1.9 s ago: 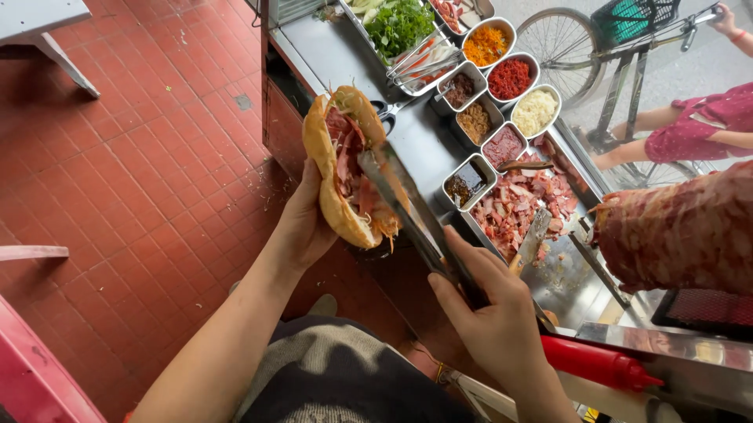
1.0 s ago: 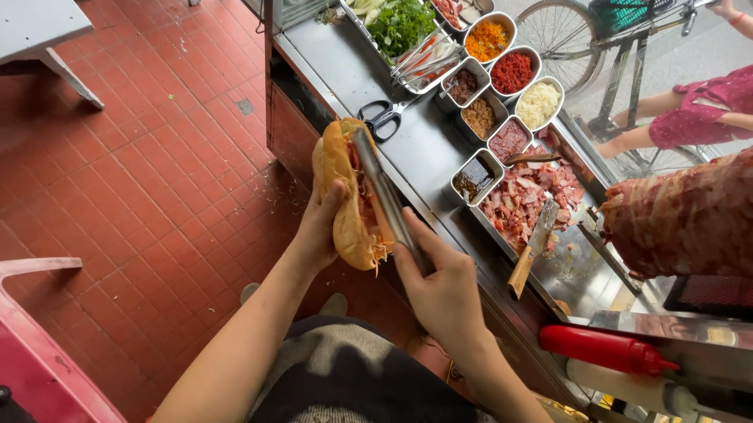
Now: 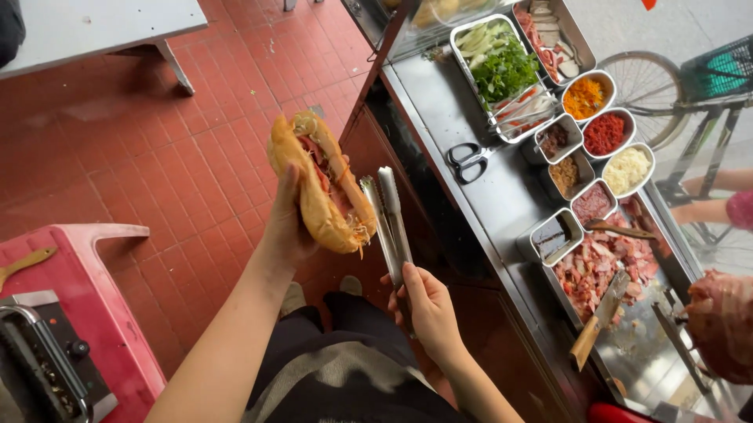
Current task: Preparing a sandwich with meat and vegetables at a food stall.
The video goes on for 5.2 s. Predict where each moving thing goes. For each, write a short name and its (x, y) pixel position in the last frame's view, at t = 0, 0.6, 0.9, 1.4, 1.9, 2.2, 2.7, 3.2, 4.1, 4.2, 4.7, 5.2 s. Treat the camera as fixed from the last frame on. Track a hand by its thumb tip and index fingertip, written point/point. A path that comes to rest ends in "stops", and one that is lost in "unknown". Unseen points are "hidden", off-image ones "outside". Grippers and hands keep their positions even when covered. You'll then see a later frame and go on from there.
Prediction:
filled baguette sandwich: (320, 182) (180, 254) (115, 365) outside outside outside outside outside (71, 324) (15, 383) hidden hidden
metal serving tongs: (392, 229) (283, 247) (225, 318) outside outside outside outside outside (130, 284) (84, 330) (85, 339) (80, 335)
sandwich press lid with handle: (23, 370) (23, 370) (23, 370) (23, 370) (23, 370) (23, 370) (23, 370) (23, 370) outside outside outside outside
left hand: (289, 166)/(335, 156) (153, 245)/(160, 232) (73, 371)/(80, 352) outside outside outside outside outside outside outside (40, 353)/(8, 376) (91, 333)/(46, 356)
right hand: (409, 267)/(392, 287) (332, 253)/(336, 259) (272, 304)/(283, 299) outside/(110, 400) outside outside outside (2, 390)/(9, 368) (150, 276)/(165, 273) (108, 315)/(129, 310) (97, 331)/(106, 323) (102, 316)/(112, 319)

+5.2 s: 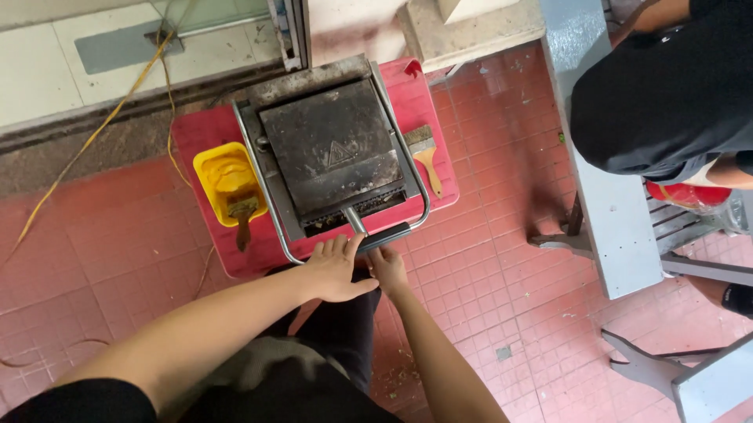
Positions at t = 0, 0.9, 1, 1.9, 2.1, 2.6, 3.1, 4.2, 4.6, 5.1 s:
metal serving tongs: (356, 224) (500, 255) (485, 228) outside outside outside outside outside stops
left hand: (373, 287)/(356, 232) (368, 293)/(355, 235) (366, 291)/(353, 233) outside outside outside outside outside outside outside
right hand: (371, 247)/(364, 249) (501, 282)/(479, 283) (495, 260)/(470, 260) outside/(233, 412) outside outside outside outside outside outside

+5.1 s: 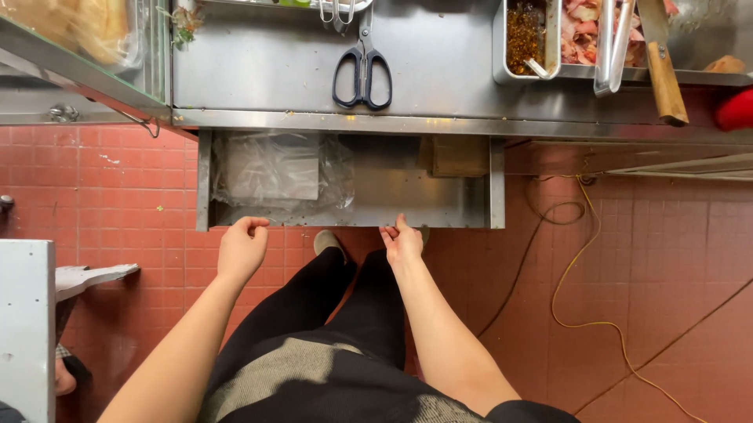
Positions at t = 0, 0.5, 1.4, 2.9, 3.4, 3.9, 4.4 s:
clear plastic bag: (273, 172) (273, 172) (273, 172) (302, 214) (315, 198) (368, 205) (358, 227)
left hand: (259, 226)/(263, 220) (246, 213)/(253, 213) (282, 192)/(286, 201) (278, 194)/(284, 201) (269, 184)/(321, 190) (330, 212)/(336, 210) (351, 183)/(339, 207)
right hand: (400, 211)/(400, 217) (432, 211)/(426, 208) (428, 223)/(426, 234) (366, 194)/(369, 174) (362, 212)/(360, 223) (388, 216)/(394, 210) (385, 229)/(379, 223)

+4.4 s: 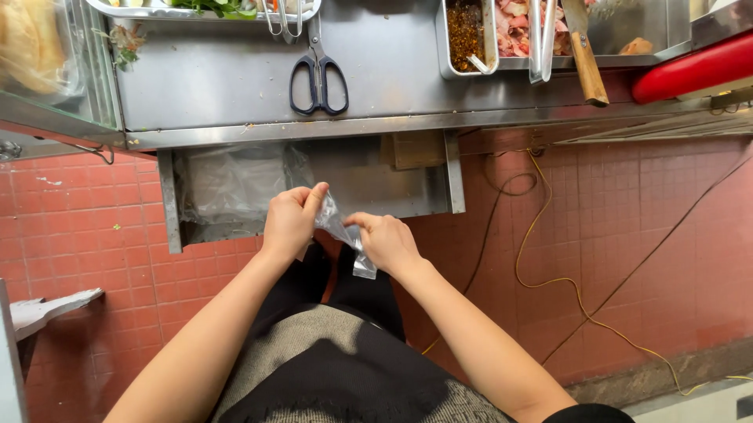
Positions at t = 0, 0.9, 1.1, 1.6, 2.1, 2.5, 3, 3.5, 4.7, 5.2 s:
clear plastic bag: (335, 226) (364, 197) (367, 199) (331, 200) (338, 182) (343, 180) (338, 183) (340, 178) (326, 184) (341, 181)
brown paper sleeve: (418, 150) (418, 150) (418, 150) (418, 150) (418, 150) hidden hidden hidden (414, 152) (425, 185)
left hand: (324, 186)/(315, 209) (334, 207)/(354, 184) (316, 217)/(341, 218) (290, 198)/(296, 160) (313, 195)/(292, 157) (317, 213)/(301, 179) (312, 217)/(292, 185) (318, 208)/(295, 174) (295, 220)/(271, 185) (311, 215)/(289, 175)
right hand: (360, 224)/(354, 219) (379, 222)/(409, 165) (398, 206)/(402, 172) (372, 209)/(361, 208) (372, 193)/(379, 171) (402, 148)/(414, 139) (392, 139)/(422, 125) (403, 146)/(409, 153) (396, 161)/(405, 158) (419, 230)/(424, 235)

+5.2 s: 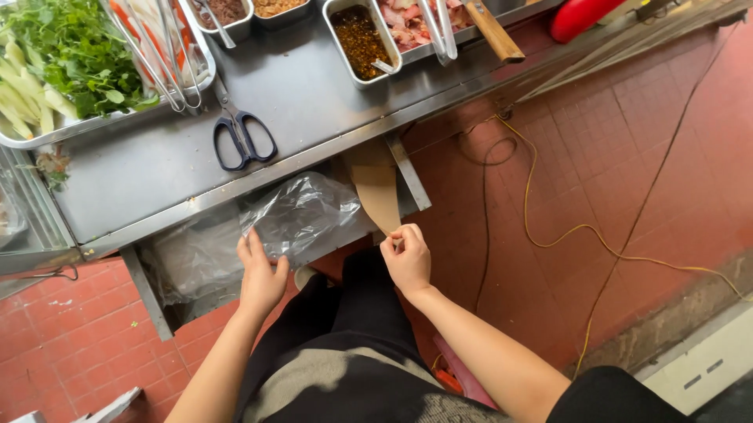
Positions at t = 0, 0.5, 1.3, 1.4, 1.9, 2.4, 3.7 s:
brown paper sleeve: (376, 194) (420, 248) (509, 356) (501, 389) outside outside (235, 271)
left hand: (283, 258)/(250, 227) (303, 251)/(293, 215) (371, 283)/(382, 248) (354, 288)/(365, 250) (326, 358)/(321, 329) outside/(448, 392) (228, 302)/(238, 289)
right hand: (387, 238)/(393, 240) (452, 262)/(448, 269) (521, 381)/(514, 377) (505, 416)/(498, 410) outside outside (376, 251)/(393, 220)

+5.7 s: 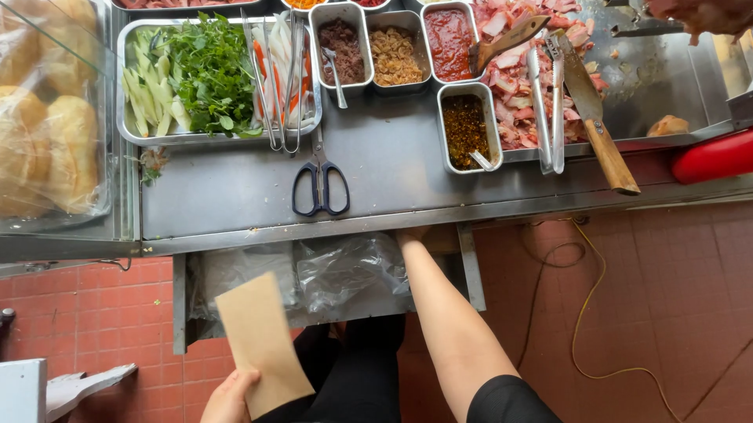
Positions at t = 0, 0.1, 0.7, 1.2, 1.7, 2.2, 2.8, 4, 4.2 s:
brown paper sleeve: (264, 343) (232, 359) (226, 300) (211, 316) (219, 308) (285, 298) (310, 287) (252, 298) (189, 303)
metal tub of yellow spread with spoon: hidden hidden hidden hidden (363, 248) (395, 252) (416, 231) (408, 118) (408, 118)
left hand: (250, 370)/(260, 359) (236, 368)/(249, 359) (231, 309)/(257, 300) (217, 325)/(237, 315) (226, 325)/(244, 316) (277, 313)/(300, 312) (302, 302)/(322, 303) (248, 320)/(272, 312) (198, 313)/(215, 303)
right hand: (431, 206)/(420, 191) (427, 204)/(419, 191) (395, 196)/(404, 188) (354, 228)/(369, 216) (344, 251)/(384, 232) (382, 275)/(422, 256) (388, 266)/(444, 256) (378, 228)/(382, 225) (412, 247)/(425, 236)

